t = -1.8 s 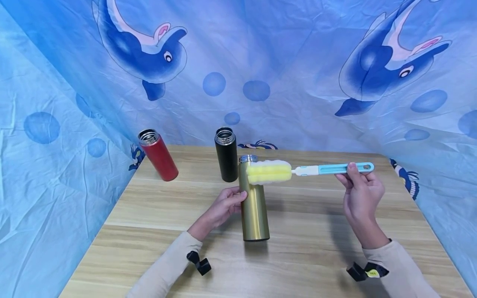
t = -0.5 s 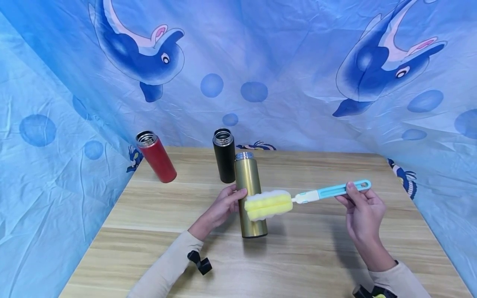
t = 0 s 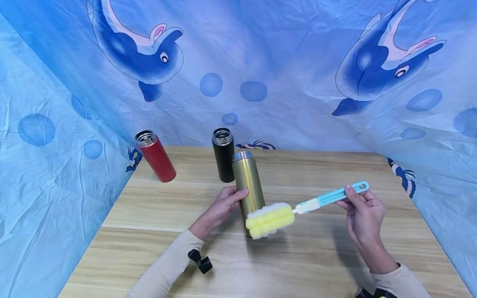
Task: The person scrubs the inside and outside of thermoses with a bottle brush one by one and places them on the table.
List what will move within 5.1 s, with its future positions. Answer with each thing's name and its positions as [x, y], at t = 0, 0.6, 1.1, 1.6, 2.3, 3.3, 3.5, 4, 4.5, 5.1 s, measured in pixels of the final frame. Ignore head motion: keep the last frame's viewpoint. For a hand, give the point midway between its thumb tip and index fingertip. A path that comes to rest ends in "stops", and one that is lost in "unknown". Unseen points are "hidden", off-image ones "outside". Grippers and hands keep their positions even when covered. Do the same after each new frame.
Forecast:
bottle brush with yellow sponge head and blue handle: [311, 204] [310, 205] [312, 203] [312, 194] [311, 184] [311, 176] [310, 175] [308, 179] [308, 191] [309, 205]
right hand: [347, 188] [346, 189] [347, 187] [348, 182] [349, 177] [351, 175] [349, 175] [346, 176] [345, 182] [345, 192]

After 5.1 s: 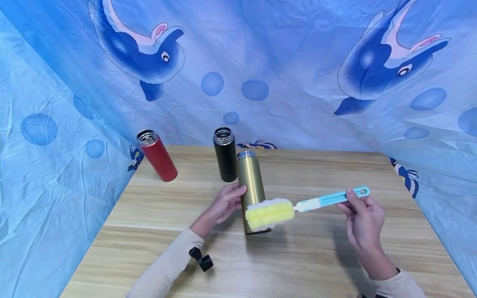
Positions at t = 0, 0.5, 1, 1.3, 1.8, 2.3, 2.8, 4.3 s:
gold thermos: [253, 194] [252, 187] [252, 185] [253, 186] [254, 187] [253, 186] [252, 187] [203, 168]
bottle brush with yellow sponge head and blue handle: [311, 204] [313, 216] [312, 220] [314, 221] [317, 221] [317, 222] [324, 223] [333, 197]
left hand: [246, 188] [244, 183] [243, 180] [244, 182] [245, 182] [245, 181] [243, 183] [196, 167]
right hand: [347, 192] [349, 200] [350, 208] [352, 208] [354, 207] [356, 210] [365, 210] [373, 192]

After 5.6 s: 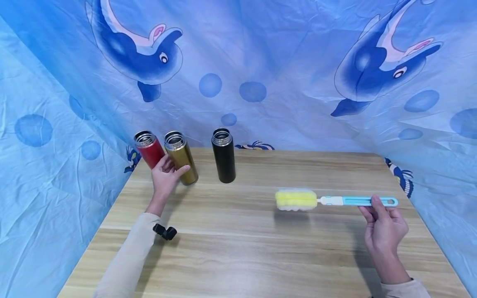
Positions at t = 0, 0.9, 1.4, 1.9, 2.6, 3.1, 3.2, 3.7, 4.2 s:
black thermos: [224, 157] [224, 157] [224, 157] [224, 157] [224, 156] [224, 156] [224, 156] [222, 161] [221, 171]
bottle brush with yellow sponge head and blue handle: [336, 200] [335, 203] [333, 203] [333, 200] [332, 201] [331, 202] [331, 201] [332, 196] [334, 177]
left hand: [174, 158] [172, 160] [167, 166] [197, 159] [219, 155] [222, 154] [221, 154] [220, 159] [218, 170]
right hand: [374, 196] [372, 199] [371, 199] [372, 195] [371, 196] [369, 197] [369, 197] [370, 191] [376, 169]

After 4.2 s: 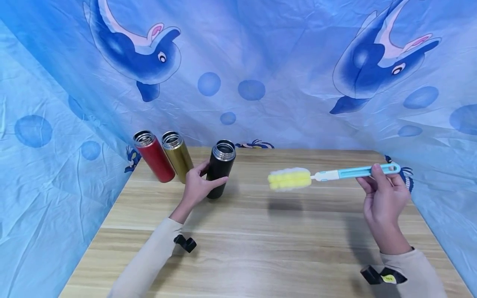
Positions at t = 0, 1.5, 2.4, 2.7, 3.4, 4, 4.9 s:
black thermos: [220, 170] [228, 183] [232, 188] [232, 187] [234, 185] stops
bottle brush with yellow sponge head and blue handle: [332, 175] [310, 139] [306, 142] [302, 144] [295, 144] [284, 150] [272, 158]
left hand: [217, 169] [225, 183] [230, 188] stops
right hand: [374, 166] [354, 116] [347, 112] [343, 114] [332, 114] [318, 123] [301, 132]

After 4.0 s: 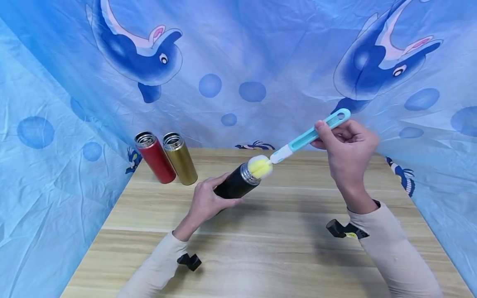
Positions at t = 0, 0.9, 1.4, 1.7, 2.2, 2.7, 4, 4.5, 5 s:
bottle brush with yellow sponge head and blue handle: [285, 151] [273, 159] [263, 167] [262, 168] [255, 172] [256, 173] [265, 168] stops
right hand: [319, 124] [302, 133] [288, 142] [283, 146] [270, 154] [273, 155] [290, 145] stops

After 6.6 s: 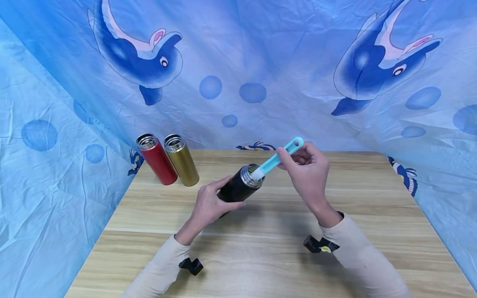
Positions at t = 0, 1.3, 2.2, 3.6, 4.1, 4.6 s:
bottle brush with yellow sponge head and blue handle: [259, 173] [271, 160] [277, 153] [286, 151] [289, 151] [291, 150]
right hand: [279, 150] [296, 130] [309, 123] [324, 122] [327, 121] [331, 120]

